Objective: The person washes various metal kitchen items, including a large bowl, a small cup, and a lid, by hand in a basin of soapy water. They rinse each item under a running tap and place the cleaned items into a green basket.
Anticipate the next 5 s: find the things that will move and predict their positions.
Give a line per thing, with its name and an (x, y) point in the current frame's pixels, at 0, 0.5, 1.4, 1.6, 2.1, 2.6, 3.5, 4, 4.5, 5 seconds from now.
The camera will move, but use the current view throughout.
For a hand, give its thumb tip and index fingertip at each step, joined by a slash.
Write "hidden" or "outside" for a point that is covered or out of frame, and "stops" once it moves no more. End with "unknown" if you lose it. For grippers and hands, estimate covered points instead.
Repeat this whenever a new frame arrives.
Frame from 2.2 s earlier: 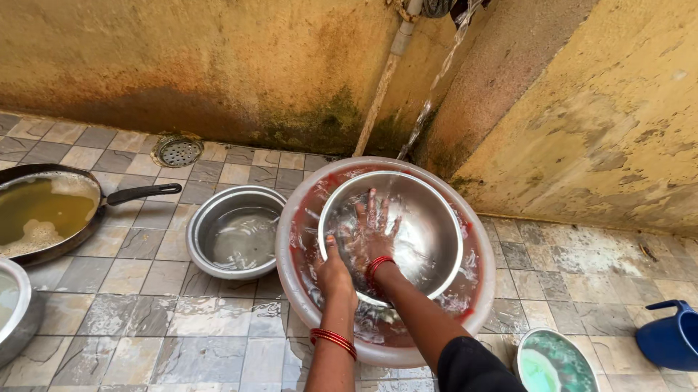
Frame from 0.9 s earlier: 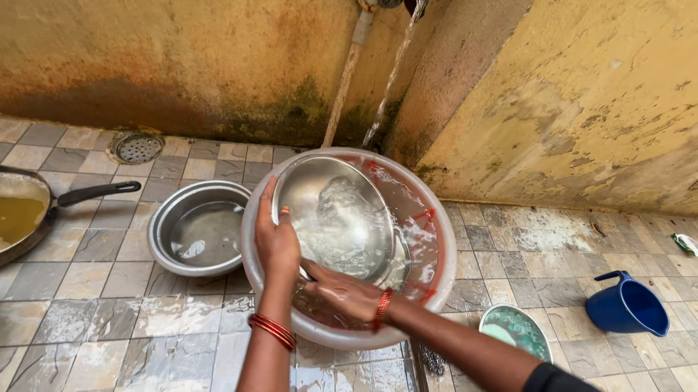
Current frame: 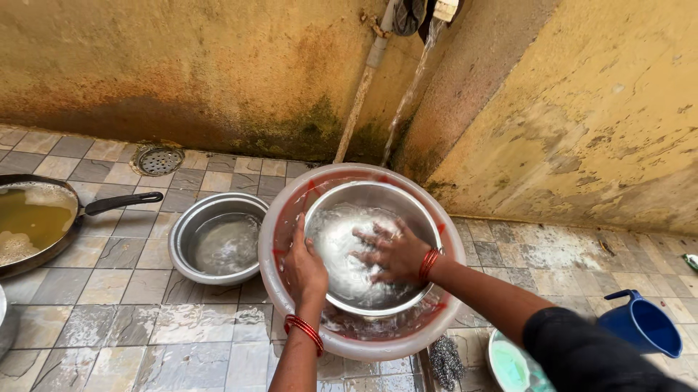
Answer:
large steel bowl: (372, 248) (382, 231) (370, 227) (373, 231) (366, 224) (356, 227) (381, 213) (376, 212) (362, 219) (359, 219)
left hand: (309, 243)/(298, 215) (326, 276)/(319, 277) (322, 243)/(301, 209) (324, 249)/(300, 210) (316, 245)/(298, 226) (311, 227)/(282, 224) (323, 266)/(304, 247) (329, 274)/(311, 257) (340, 299)/(331, 301) (339, 294)/(332, 298)
right hand: (369, 278)/(354, 255) (342, 254)/(344, 243) (350, 288)/(340, 268) (382, 274)/(374, 251) (350, 289)/(332, 264) (335, 293)/(326, 272) (342, 183)/(373, 170) (396, 271)/(371, 265) (365, 279)/(351, 254) (297, 245)/(311, 214)

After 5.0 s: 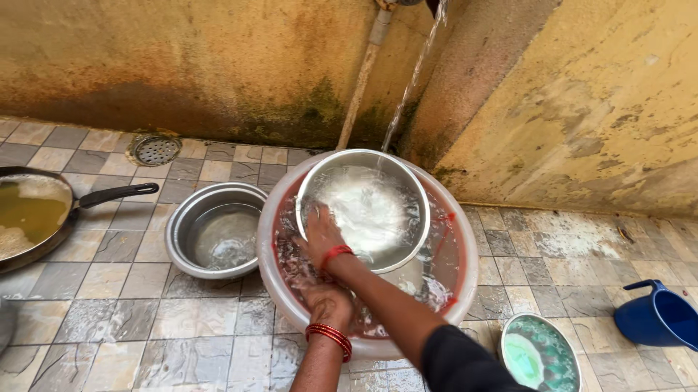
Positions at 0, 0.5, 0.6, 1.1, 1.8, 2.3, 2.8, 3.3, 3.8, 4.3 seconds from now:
large steel bowl: (362, 211) (358, 237) (358, 233) (359, 224) (456, 177) (422, 156) (433, 168) (443, 236) outside hidden
left hand: (342, 288)/(335, 292) (336, 299)/(321, 279) (330, 288)/(317, 275) (351, 270)/(333, 190) (431, 347)/(458, 297) outside/(343, 309) outside outside unknown
right hand: (298, 239)/(312, 206) (395, 288)/(388, 287) (384, 282)/(373, 281) (373, 202)/(372, 193) (412, 183)/(390, 182) (359, 196)/(332, 186) (343, 198)/(327, 178) (368, 204)/(352, 190) (281, 254)/(237, 232) unknown

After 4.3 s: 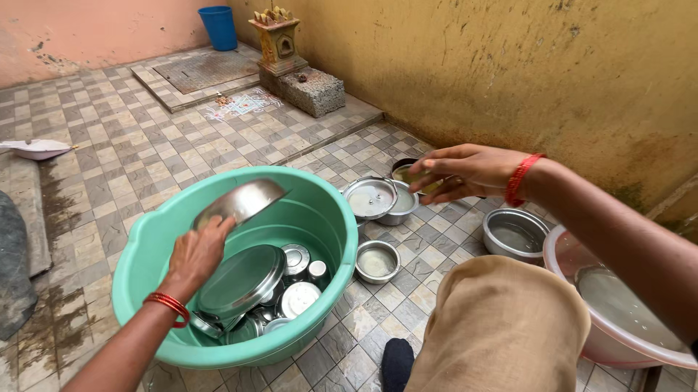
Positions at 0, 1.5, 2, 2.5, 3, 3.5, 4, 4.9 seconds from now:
left hand: (218, 233)/(230, 223) (619, 327)/(610, 315) unknown
right hand: (431, 160)/(415, 173) (582, 365)/(587, 356) unknown

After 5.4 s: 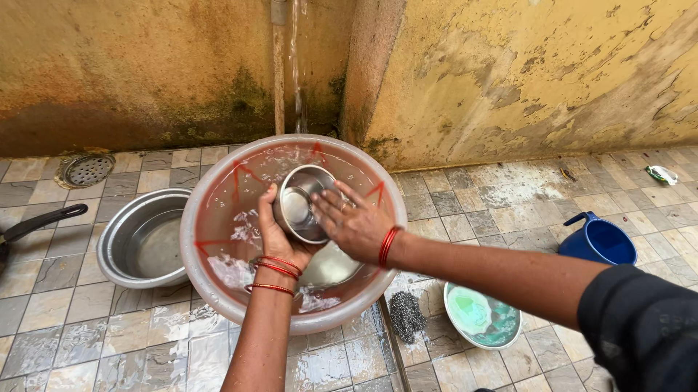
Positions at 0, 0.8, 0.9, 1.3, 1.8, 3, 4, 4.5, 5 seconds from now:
small steel cup: (309, 204) (316, 194) (312, 194) (302, 196) (312, 204) (326, 189) (312, 192) (305, 193) (308, 220)
left hand: (272, 191)/(305, 187) (275, 189)/(293, 187) (275, 184)/(299, 183) (266, 190)/(297, 184) (266, 187)/(298, 183) (319, 205)/(322, 184) (324, 194)/(318, 174) (288, 198)/(294, 179) (266, 209)/(284, 207)
right hand: (337, 244)/(309, 210) (306, 235)/(289, 215) (317, 243)/(301, 221) (325, 235)/(299, 222) (322, 174)/(315, 187) (291, 155)/(303, 157) (276, 172)/(292, 161) (283, 165)/(280, 162) (299, 183)/(303, 199)

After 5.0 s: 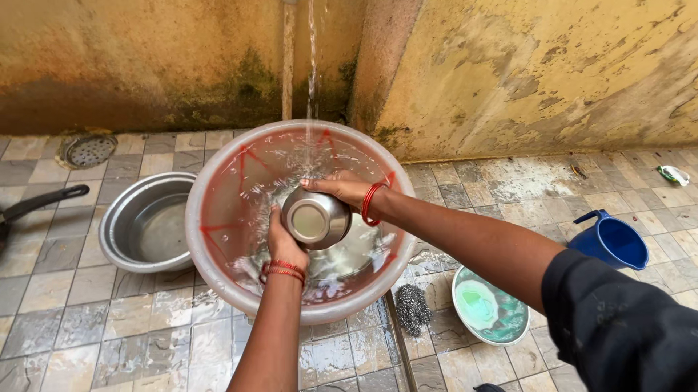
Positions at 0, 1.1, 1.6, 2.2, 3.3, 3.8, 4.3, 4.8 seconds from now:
small steel cup: (315, 216) (326, 214) (331, 218) (315, 211) (326, 212) (313, 222) (286, 171) (273, 209)
left hand: (272, 202)/(290, 201) (306, 206)/(306, 205) (315, 208)/(315, 209) (298, 202)/(294, 193) (301, 215)/(298, 197) (289, 205)/(287, 220) (305, 180)/(261, 127) (292, 268)/(225, 182)
right hand: (307, 177)/(310, 194) (309, 245)/(313, 236) (311, 264)/(312, 241) (311, 247)/(310, 236) (315, 246)/(312, 232) (308, 217)/(318, 220) (314, 113)/(302, 121) (324, 210)/(302, 219)

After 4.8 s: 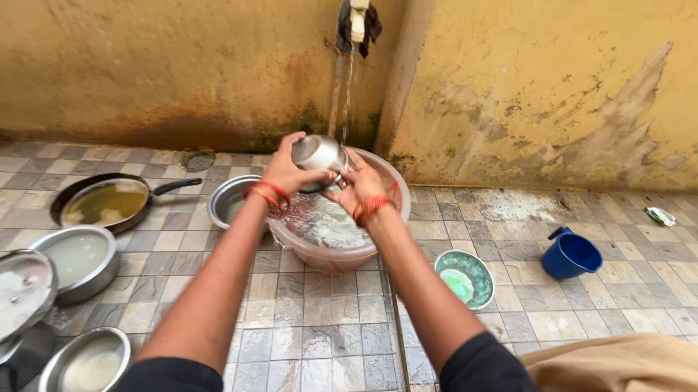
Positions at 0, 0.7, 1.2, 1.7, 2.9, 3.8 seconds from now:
small steel cup: (318, 161) (42, 155) outside outside hidden hidden
wide flat steel lid: (329, 220) (329, 220) (329, 220) (329, 220) (359, 205) (343, 163)
left hand: (326, 186)/(297, 148) (42, 202)/(5, 125) outside outside (324, 202)/(316, 213) (317, 168)/(317, 172)
right hand: (344, 164)/(333, 172) (77, 161)/(71, 154) outside outside (331, 231)/(336, 228) (355, 113)/(349, 129)

